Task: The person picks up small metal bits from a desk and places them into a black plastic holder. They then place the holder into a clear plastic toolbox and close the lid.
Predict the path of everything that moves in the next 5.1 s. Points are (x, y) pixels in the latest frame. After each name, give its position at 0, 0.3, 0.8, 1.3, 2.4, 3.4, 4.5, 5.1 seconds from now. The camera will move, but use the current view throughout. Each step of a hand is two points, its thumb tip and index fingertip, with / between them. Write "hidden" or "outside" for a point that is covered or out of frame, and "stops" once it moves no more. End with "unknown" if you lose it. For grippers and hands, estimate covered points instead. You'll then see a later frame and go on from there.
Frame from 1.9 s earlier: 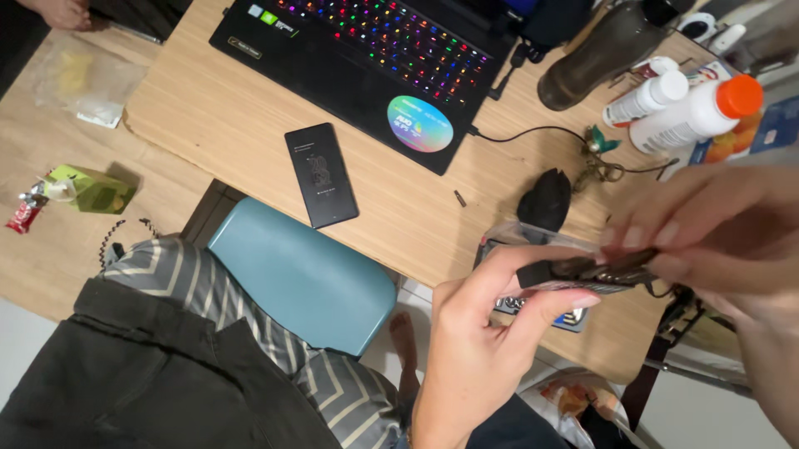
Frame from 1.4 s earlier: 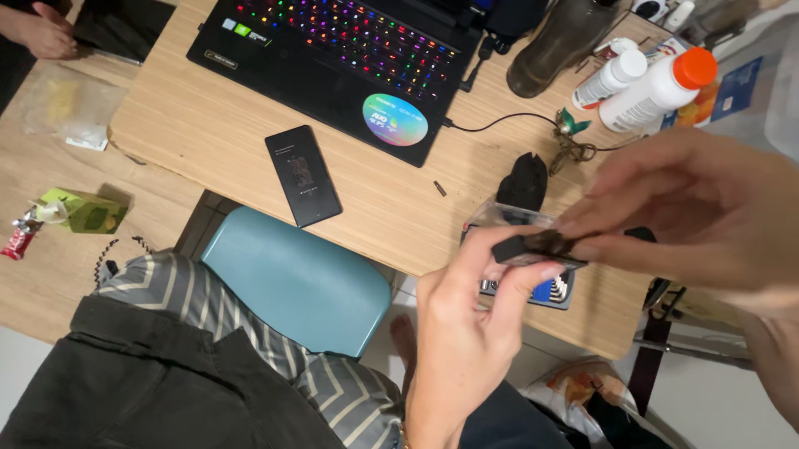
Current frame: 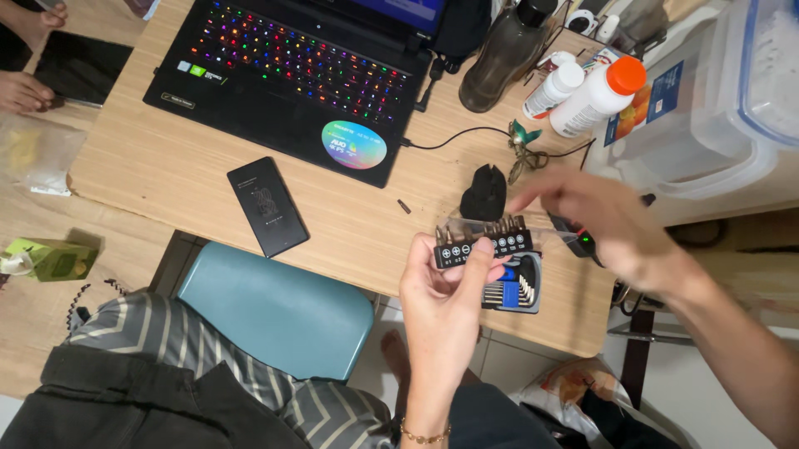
black plastic bit holder: (483, 247) (494, 248) (490, 238) (508, 242) (594, 339) (589, 361) (562, 333) (547, 301)
left hand: (483, 242)/(469, 252) (495, 242)/(483, 248) (496, 233)/(480, 242) (517, 238)/(498, 241) (594, 363)/(577, 330) (597, 377)/(568, 347) (570, 326)/(555, 306) (544, 312)/(524, 293)
right hand: (554, 208)/(537, 194) (521, 265)/(504, 214) (508, 249)/(505, 204) (516, 266)/(515, 215) (645, 351)/(632, 328) (643, 371)/(626, 333) (591, 322)/(591, 301) (665, 231)/(634, 224)

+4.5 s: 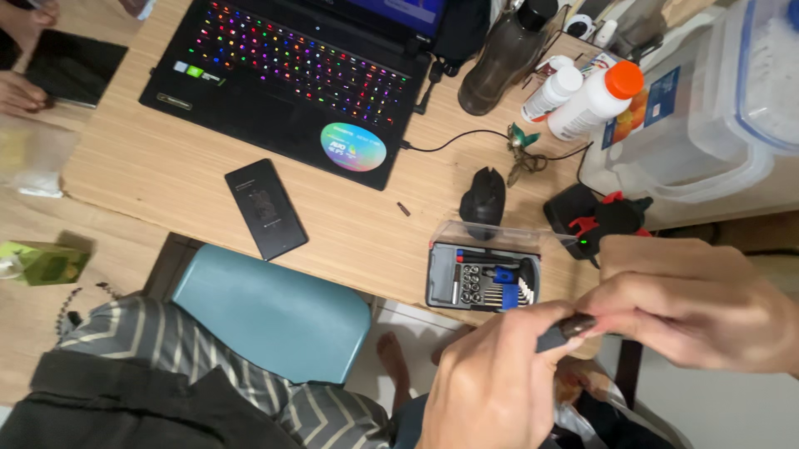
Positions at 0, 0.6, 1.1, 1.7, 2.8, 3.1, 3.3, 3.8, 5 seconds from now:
black plastic bit holder: (562, 333) (547, 301) (536, 305) (525, 290) (529, 294) (533, 293) (537, 288) (440, 296) (446, 278)
small metal bit: (403, 208) (403, 208) (403, 208) (403, 208) (403, 208) (403, 208) (403, 208) (403, 208) (461, 226)
left hand: (570, 326)/(555, 307) (544, 312)/(524, 293) (556, 311)/(528, 291) (536, 294)/(511, 276) (541, 295)/(524, 278) (541, 295)/(526, 278) (541, 296)/(520, 277) (444, 296)/(425, 281) (452, 287)/(435, 270)
right hand: (589, 322)/(589, 301) (662, 231)/(632, 224) (599, 296)/(592, 281) (582, 277)/(577, 227) (564, 270)/(554, 257) (567, 279)/(557, 260) (576, 276)/(558, 262) (517, 175)/(505, 167) (493, 198)/(487, 192)

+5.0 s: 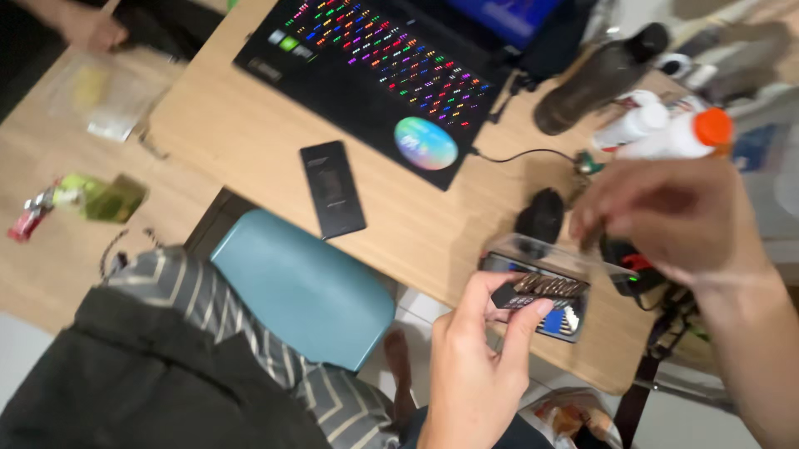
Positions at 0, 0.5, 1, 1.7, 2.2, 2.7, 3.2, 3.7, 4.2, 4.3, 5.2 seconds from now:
black plastic bit holder: (537, 292) (681, 315) (729, 350) (715, 326) (761, 334) (728, 324) (706, 323) (709, 319) (683, 309) (687, 319) (661, 306)
left hand: (543, 303)/(524, 281) (698, 328)/(667, 300) (735, 361)/(716, 344) (721, 338)/(698, 322) (771, 340)/(724, 301) (744, 324)/(714, 296) (716, 322)/(684, 300) (724, 317)/(687, 294) (694, 310)/(669, 291) (697, 324)/(672, 302) (646, 311)/(640, 293)
right hand: (604, 221)/(597, 213) (717, 315)/(729, 299) (764, 353)/(757, 301) (760, 337)/(754, 321) (790, 302)/(756, 288) (734, 311)/(721, 298) (714, 317)/(711, 305) (709, 306)/(698, 292) (702, 306)/(687, 288) (702, 309)/(686, 294) (662, 336)/(693, 302)

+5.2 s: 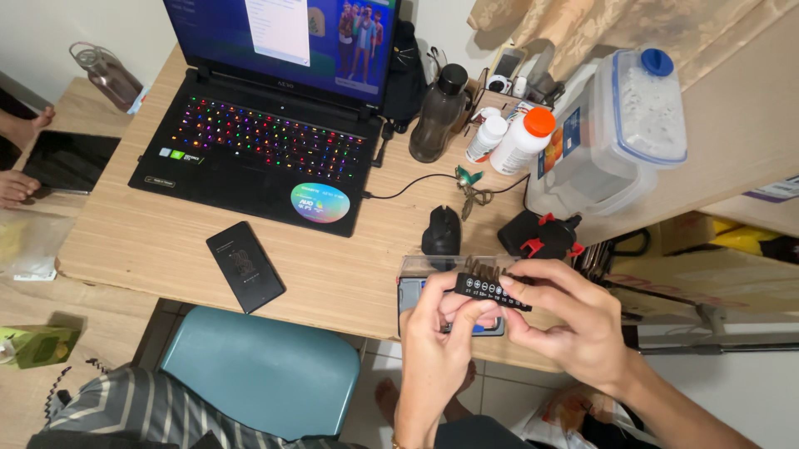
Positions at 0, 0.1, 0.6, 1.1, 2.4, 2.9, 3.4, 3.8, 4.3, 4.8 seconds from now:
black plastic bit holder: (492, 291) (491, 292) (470, 301) (431, 310) (449, 295) (475, 292) (497, 292) (505, 297) (510, 294) (513, 287)
left hand: (482, 298)/(476, 286) (480, 299)/(476, 286) (457, 305)/(456, 294) (383, 352)/(380, 347) (400, 303)/(411, 299) (456, 318)/(445, 283) (469, 311)/(458, 286) (466, 302)/(465, 290) (468, 314)/(463, 310) (466, 303)/(464, 298)
right hand: (506, 315)/(505, 280) (507, 316)/(504, 281) (505, 319)/(502, 285) (439, 324)/(440, 312) (471, 294)/(469, 282) (511, 279)/(500, 265) (507, 295)/(496, 282) (515, 295)/(503, 274) (519, 292)/(510, 274) (495, 317)/(498, 283)

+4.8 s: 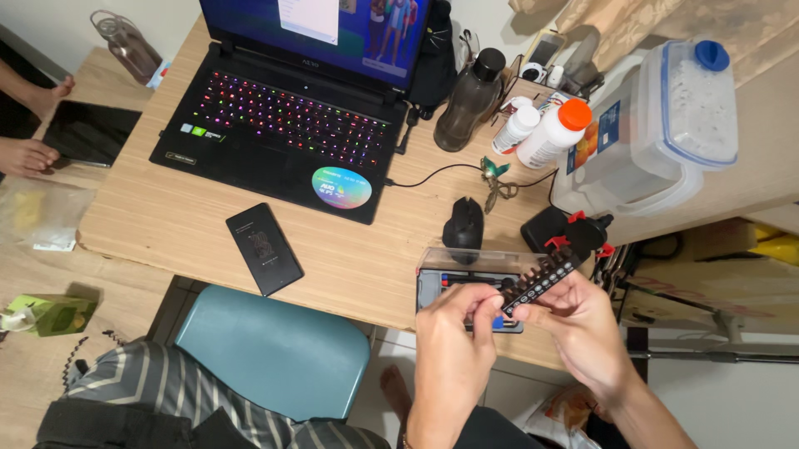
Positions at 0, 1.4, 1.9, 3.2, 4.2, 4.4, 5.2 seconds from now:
black plastic bit holder: (539, 283) (540, 280) (457, 285) (430, 298) (429, 304) (429, 301) (430, 292)
left hand: (495, 298)/(493, 293) (478, 294)/(473, 277) (402, 340)/(399, 336) (400, 324)/(399, 318) (432, 327)/(415, 308) (431, 327)/(414, 307) (472, 260)/(466, 237)
right hand: (519, 313)/(524, 278) (553, 285)/(552, 249) (453, 292)/(452, 276) (457, 330)/(433, 302) (443, 333)/(433, 279) (440, 330)/(432, 278) (494, 323)/(483, 307)

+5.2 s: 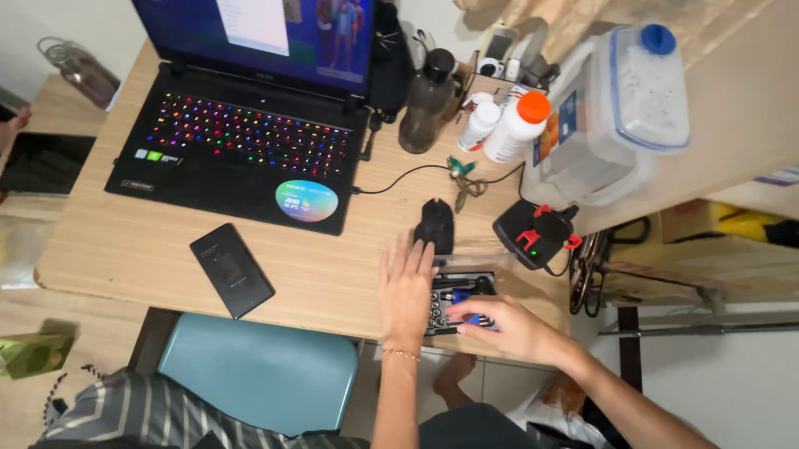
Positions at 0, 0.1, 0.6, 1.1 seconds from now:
left hand: (437, 266)/(429, 244) (433, 273)/(428, 259) (420, 334)/(425, 312) (407, 337)/(405, 317)
right hand: (461, 330)/(450, 313) (462, 333)/(451, 317) (469, 330)/(463, 293) (476, 322)/(466, 300)

